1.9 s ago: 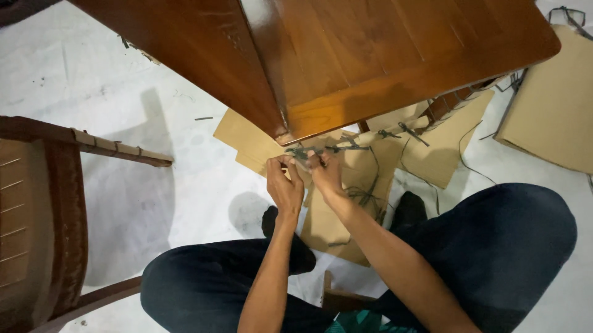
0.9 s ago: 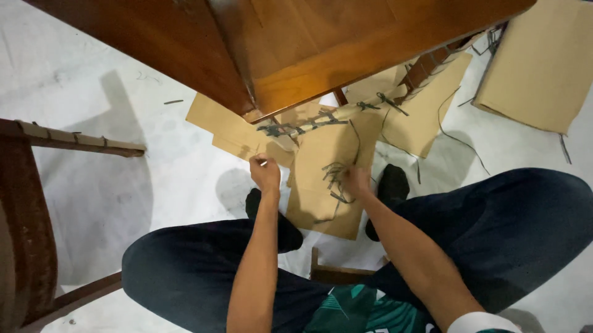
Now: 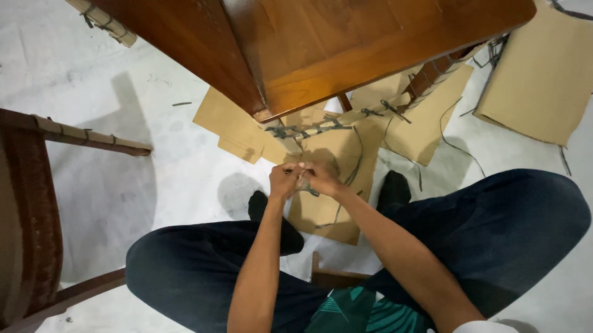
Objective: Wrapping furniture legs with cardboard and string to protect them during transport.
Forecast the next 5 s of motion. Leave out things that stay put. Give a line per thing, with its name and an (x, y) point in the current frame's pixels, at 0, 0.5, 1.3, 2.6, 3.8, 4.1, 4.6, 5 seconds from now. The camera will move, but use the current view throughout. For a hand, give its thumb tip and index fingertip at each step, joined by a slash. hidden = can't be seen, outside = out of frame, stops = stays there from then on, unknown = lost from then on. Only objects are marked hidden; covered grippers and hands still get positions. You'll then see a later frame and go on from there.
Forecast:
dark string piece: (304, 176) (329, 166) (283, 151) (278, 171) (281, 163) (286, 165) (284, 162) (281, 161)
left hand: (301, 167)/(300, 170) (269, 160)/(272, 160) (268, 153)/(266, 154) (280, 180)/(281, 177) (284, 170)/(278, 168) (285, 167)/(286, 167) (270, 164)/(268, 166) (258, 169)/(257, 172)
right hand: (301, 172)/(303, 173) (326, 156)/(324, 164) (301, 143)/(296, 137) (286, 171)/(282, 170) (291, 167)/(285, 165) (295, 170)/(289, 163) (303, 153)/(303, 154) (302, 151)/(301, 157)

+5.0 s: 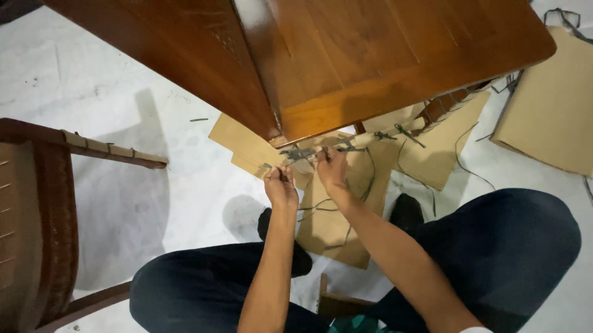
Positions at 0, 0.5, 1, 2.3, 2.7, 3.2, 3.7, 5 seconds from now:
left hand: (273, 167)/(273, 169) (278, 166)/(279, 168) (275, 164)/(272, 168) (296, 165)/(299, 164) (295, 167)/(296, 164) (296, 168)/(296, 167) (298, 169)/(299, 170) (300, 168)/(294, 167)
right hand: (318, 151)/(317, 156) (303, 175)/(304, 165) (308, 158)/(312, 160) (303, 162)/(302, 166) (300, 168)/(301, 173) (307, 169)/(305, 174) (306, 164)/(304, 165) (306, 160)/(307, 160)

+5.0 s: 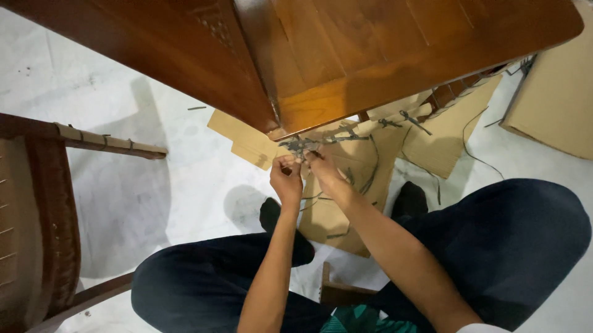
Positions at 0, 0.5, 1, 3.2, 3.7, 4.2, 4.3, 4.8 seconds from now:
dark string piece: (313, 197) (313, 197) (313, 197) (326, 198) (352, 173) (310, 157) (310, 160) (308, 154)
left hand: (299, 162)/(294, 161) (302, 158)/(296, 155) (295, 157)/(296, 157) (301, 194)/(301, 192) (291, 185)/(291, 184) (291, 151)/(292, 147) (294, 160)/(295, 155) (287, 170)/(289, 176)
right hand: (306, 153)/(307, 153) (305, 151)/(309, 148) (309, 149)/(312, 151) (343, 196)/(341, 187) (358, 158)/(357, 161) (341, 151)/(331, 126) (325, 153)/(323, 134) (323, 167)/(327, 173)

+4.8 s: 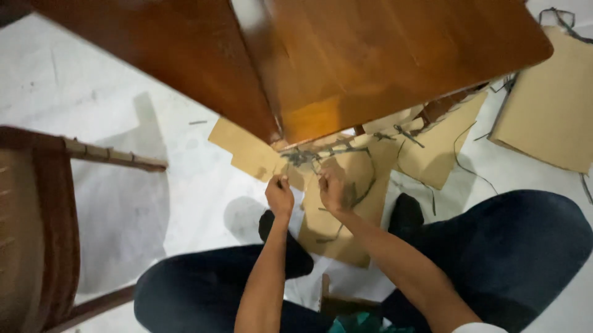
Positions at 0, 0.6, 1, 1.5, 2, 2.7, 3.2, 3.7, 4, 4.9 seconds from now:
dark string piece: (304, 161) (301, 168) (298, 172) (297, 175) (299, 173) (299, 173) (300, 168) (299, 165) (302, 166) (297, 164)
left hand: (284, 177)/(286, 183) (287, 186)/(291, 190) (302, 193)/(303, 191) (302, 188)/(302, 188) (295, 176)/(292, 172) (298, 174)/(299, 176) (290, 174)/(287, 174) (277, 169)/(277, 170) (277, 169)/(277, 169) (287, 167)/(284, 169)
right hand: (319, 173)/(323, 180) (307, 178)/(304, 175) (306, 178)/(297, 173) (301, 181)/(299, 181) (303, 175)/(300, 175) (303, 176)/(301, 176) (316, 167)/(315, 175) (320, 162)/(317, 172) (324, 166)/(323, 174) (308, 167)/(310, 176)

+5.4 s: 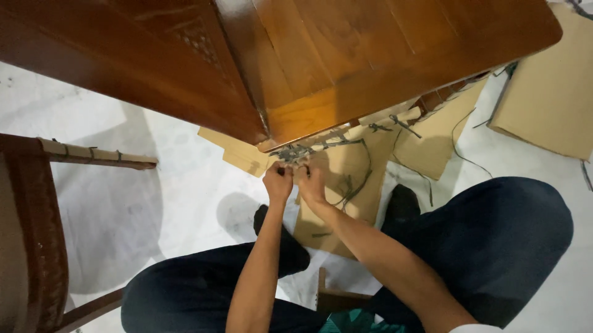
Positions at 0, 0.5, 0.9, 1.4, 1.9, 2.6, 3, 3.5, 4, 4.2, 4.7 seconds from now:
tangle of dark string scraps: (345, 203) (345, 203) (345, 203) (345, 203) (345, 203) (345, 203) (345, 203) (345, 203) (345, 203) (345, 203) (330, 201)
left hand: (289, 166)/(287, 170) (291, 166)/(287, 169) (291, 169)/(290, 173) (289, 169)/(288, 170) (293, 169)/(288, 167) (290, 168)/(288, 169) (282, 168)/(280, 168) (281, 167)/(278, 167) (280, 187)/(276, 184) (280, 190)/(276, 187) (281, 192)/(279, 189)
right hand: (299, 166)/(297, 168) (297, 167)/(292, 174) (299, 168)/(300, 174) (296, 166)/(295, 165) (296, 164)/(293, 165) (297, 165)/(293, 167) (301, 163)/(298, 165) (315, 160)/(314, 160) (348, 182)/(359, 172) (351, 172)/(367, 169) (349, 179)/(353, 173)

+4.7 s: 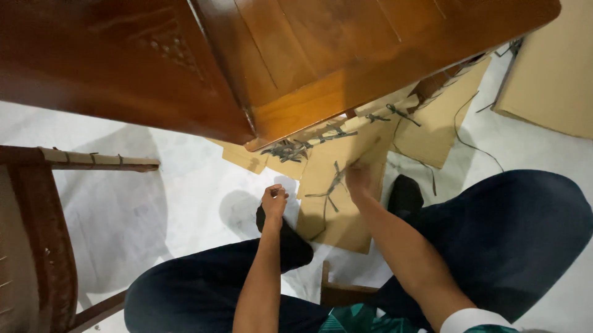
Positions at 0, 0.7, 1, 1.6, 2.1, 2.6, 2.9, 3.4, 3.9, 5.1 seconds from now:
dark string piece: (357, 161) (342, 165) (352, 165) (311, 172) (303, 176) (295, 178) (255, 179) (220, 192) (220, 196) (233, 193)
tangle of dark string scraps: (329, 196) (329, 189) (342, 204) (345, 265) stops
left hand: (283, 190)/(281, 187) (332, 200)/(324, 191) (342, 230)/(340, 225) (295, 190)/(291, 185) (285, 185)/(284, 181) (291, 195)/(293, 195) (293, 195)/(298, 192) (290, 194)/(296, 191) (299, 197)/(303, 191) (301, 184)/(296, 179)
right hand: (352, 174)/(356, 168) (339, 177)/(342, 175) (351, 159)/(354, 162) (334, 164)/(343, 166) (323, 165)/(334, 162) (327, 176)/(330, 172) (314, 167)/(313, 170) (310, 167)/(306, 169) (306, 182)/(306, 184) (303, 181)/(306, 181)

